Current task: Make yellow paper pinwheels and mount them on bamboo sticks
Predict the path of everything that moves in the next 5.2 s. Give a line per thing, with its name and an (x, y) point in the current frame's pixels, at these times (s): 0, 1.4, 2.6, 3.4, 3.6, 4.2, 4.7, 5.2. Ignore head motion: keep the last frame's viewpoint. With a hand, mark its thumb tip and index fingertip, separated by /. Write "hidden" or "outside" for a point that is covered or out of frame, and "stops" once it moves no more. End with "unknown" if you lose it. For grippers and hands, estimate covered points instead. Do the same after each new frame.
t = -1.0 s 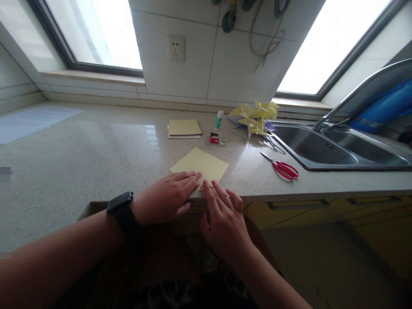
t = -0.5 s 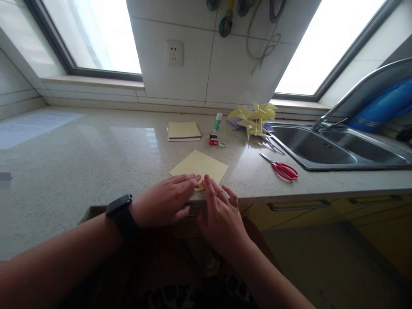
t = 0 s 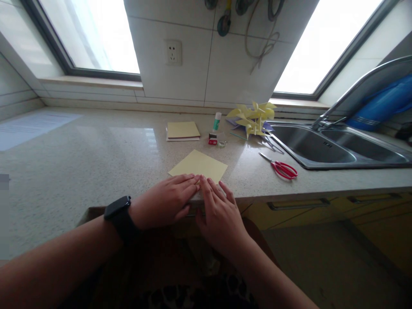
right hand: (202, 210)/(200, 179) (208, 208)/(205, 194) (211, 210)/(206, 193) (208, 205)/(204, 185) (211, 206)/(203, 190) (213, 209)/(205, 198) (211, 208)/(202, 191) (214, 210)/(207, 197)

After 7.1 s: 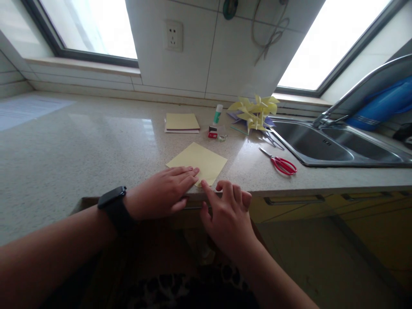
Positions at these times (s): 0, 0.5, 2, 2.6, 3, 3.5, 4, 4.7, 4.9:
right hand: (207, 202)/(203, 182) (209, 209)/(205, 191) (204, 200)/(202, 173) (203, 202)/(204, 183) (204, 200)/(203, 183) (207, 207)/(205, 192) (207, 206)/(205, 188) (205, 198)/(203, 178) (205, 198)/(202, 176)

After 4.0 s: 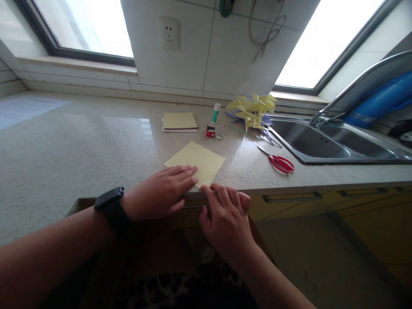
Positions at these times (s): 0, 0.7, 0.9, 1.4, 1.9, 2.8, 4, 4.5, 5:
right hand: (205, 205)/(203, 187) (204, 197)/(201, 177) (203, 197)/(200, 175) (204, 198)/(203, 175) (204, 200)/(203, 187) (207, 203)/(202, 189) (201, 201)/(200, 177) (205, 209)/(205, 188) (201, 209)/(204, 186)

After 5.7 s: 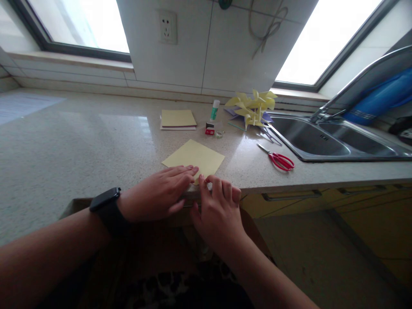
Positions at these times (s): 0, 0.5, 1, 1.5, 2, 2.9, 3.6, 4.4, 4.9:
right hand: (197, 202)/(201, 178) (197, 200)/(199, 175) (202, 213)/(203, 188) (198, 211)/(202, 186) (196, 207)/(201, 182) (199, 202)/(202, 179) (207, 205)/(205, 188) (203, 199)/(202, 179) (203, 197)/(199, 172)

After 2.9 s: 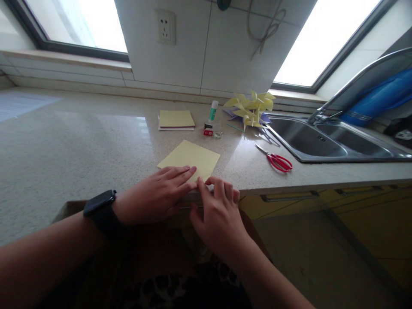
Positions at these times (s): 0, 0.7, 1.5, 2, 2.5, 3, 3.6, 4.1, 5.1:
right hand: (197, 204)/(200, 180) (205, 207)/(203, 189) (201, 201)/(200, 180) (201, 198)/(197, 174) (199, 200)/(197, 172) (198, 199)/(196, 179) (201, 199)/(199, 181) (205, 204)/(200, 188) (200, 198)/(195, 173)

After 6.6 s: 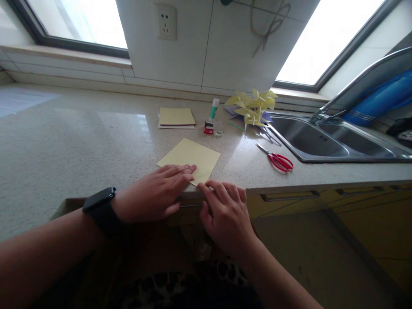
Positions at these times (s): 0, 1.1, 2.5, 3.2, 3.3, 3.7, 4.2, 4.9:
right hand: (205, 201)/(199, 185) (203, 198)/(197, 176) (203, 196)/(196, 173) (200, 198)/(196, 169) (200, 198)/(196, 170) (203, 198)/(200, 179) (200, 197)/(199, 174) (205, 205)/(202, 187)

